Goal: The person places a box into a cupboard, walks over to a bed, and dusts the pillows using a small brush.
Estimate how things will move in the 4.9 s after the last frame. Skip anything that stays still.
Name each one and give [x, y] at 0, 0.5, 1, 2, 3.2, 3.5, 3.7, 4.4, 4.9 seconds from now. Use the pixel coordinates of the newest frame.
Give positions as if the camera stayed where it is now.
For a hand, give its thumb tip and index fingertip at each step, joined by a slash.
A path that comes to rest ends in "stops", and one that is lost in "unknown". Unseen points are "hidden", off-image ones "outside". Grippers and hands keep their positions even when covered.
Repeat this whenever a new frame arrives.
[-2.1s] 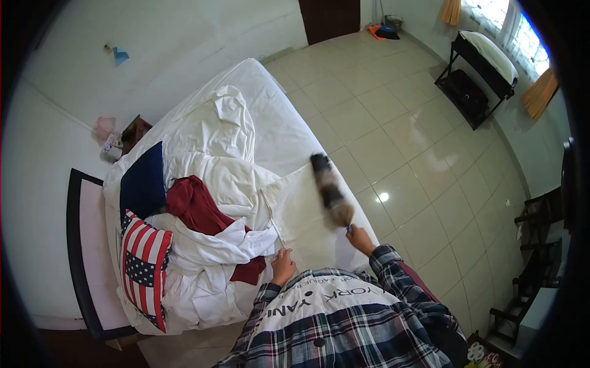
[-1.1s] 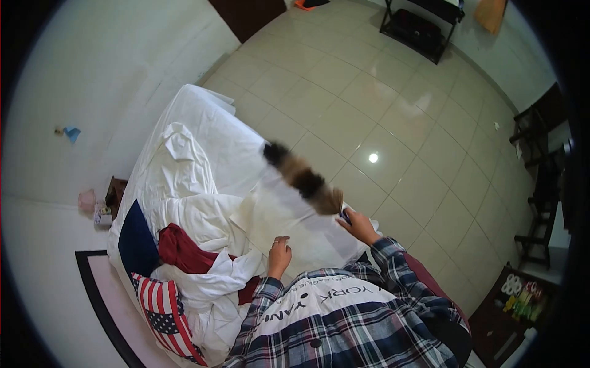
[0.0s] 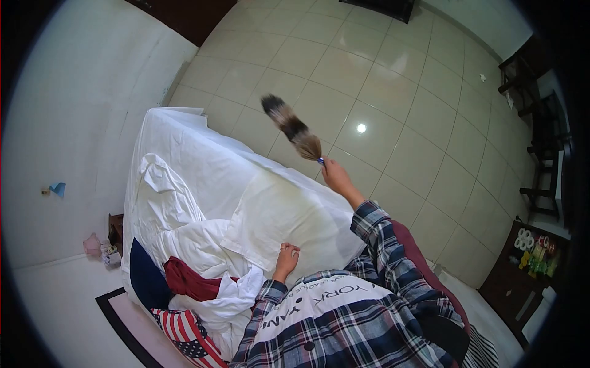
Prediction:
brown and black feather duster: [293, 128] [338, 175] [369, 211] [379, 214] [263, 172] [277, 173] [269, 189] [229, 274] outside
cream pillowcase: [288, 221] [288, 221] [288, 221] [288, 221] [288, 221] [288, 221] [288, 221] [287, 224] [281, 256]
left hand: [298, 253]/[298, 250] [295, 254]/[297, 249] [295, 253]/[297, 249] [303, 268]/[304, 262] [293, 265]/[294, 259] [291, 264]/[291, 259] [282, 267]/[275, 263] [271, 278]/[272, 271] [268, 326]/[263, 311]
right hand: [325, 169]/[325, 164] [366, 209]/[367, 209] [371, 213]/[374, 211] [374, 214]/[376, 213] [295, 181]/[296, 178] [313, 186]/[315, 184] [361, 207]/[365, 206] [296, 247]/[298, 234] [233, 331]/[229, 322]

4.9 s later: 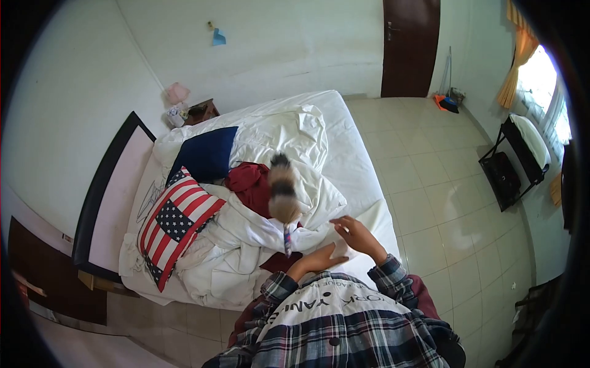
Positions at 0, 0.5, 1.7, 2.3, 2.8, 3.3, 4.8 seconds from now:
brown and black feather duster: [283, 192] [323, 251] stops
cream pillowcase: [355, 241] [351, 242] [361, 214] [366, 237] [429, 231] [429, 271] [386, 229]
left hand: [345, 255]/[337, 249] [332, 239]/[334, 227] [292, 168]/[295, 166] [320, 195]/[332, 190] [406, 143]/[420, 144] [381, 241]/[383, 236] [273, 177]/[277, 164]
right hand: [335, 227]/[331, 222] [367, 234]/[369, 231] [472, 228]/[468, 230] [453, 281]/[458, 274] [520, 284]/[521, 270] [406, 350]/[409, 349] [471, 320]/[483, 303]

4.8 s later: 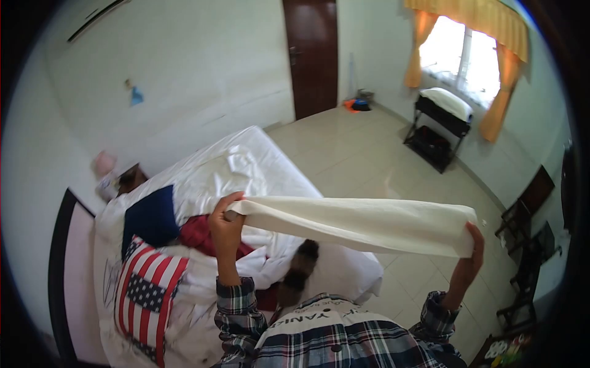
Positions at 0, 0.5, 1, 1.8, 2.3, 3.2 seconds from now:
cream pillowcase: [350, 225] [272, 297] [247, 301] [148, 294] [161, 299] [173, 302]
American flag pillow: [145, 293] [145, 293] [145, 293] [145, 293] [143, 307] [166, 298]
left hand: [240, 212]/[242, 198] [206, 336]/[203, 333] [188, 336]/[185, 333] [94, 273]/[93, 265] [114, 294]/[116, 291] [134, 326]/[139, 322]
right hand: [466, 244]/[467, 227] [381, 235]/[373, 226] [328, 248]/[315, 235] [184, 336]/[183, 332] [179, 326]/[178, 322] [202, 293]/[200, 283]

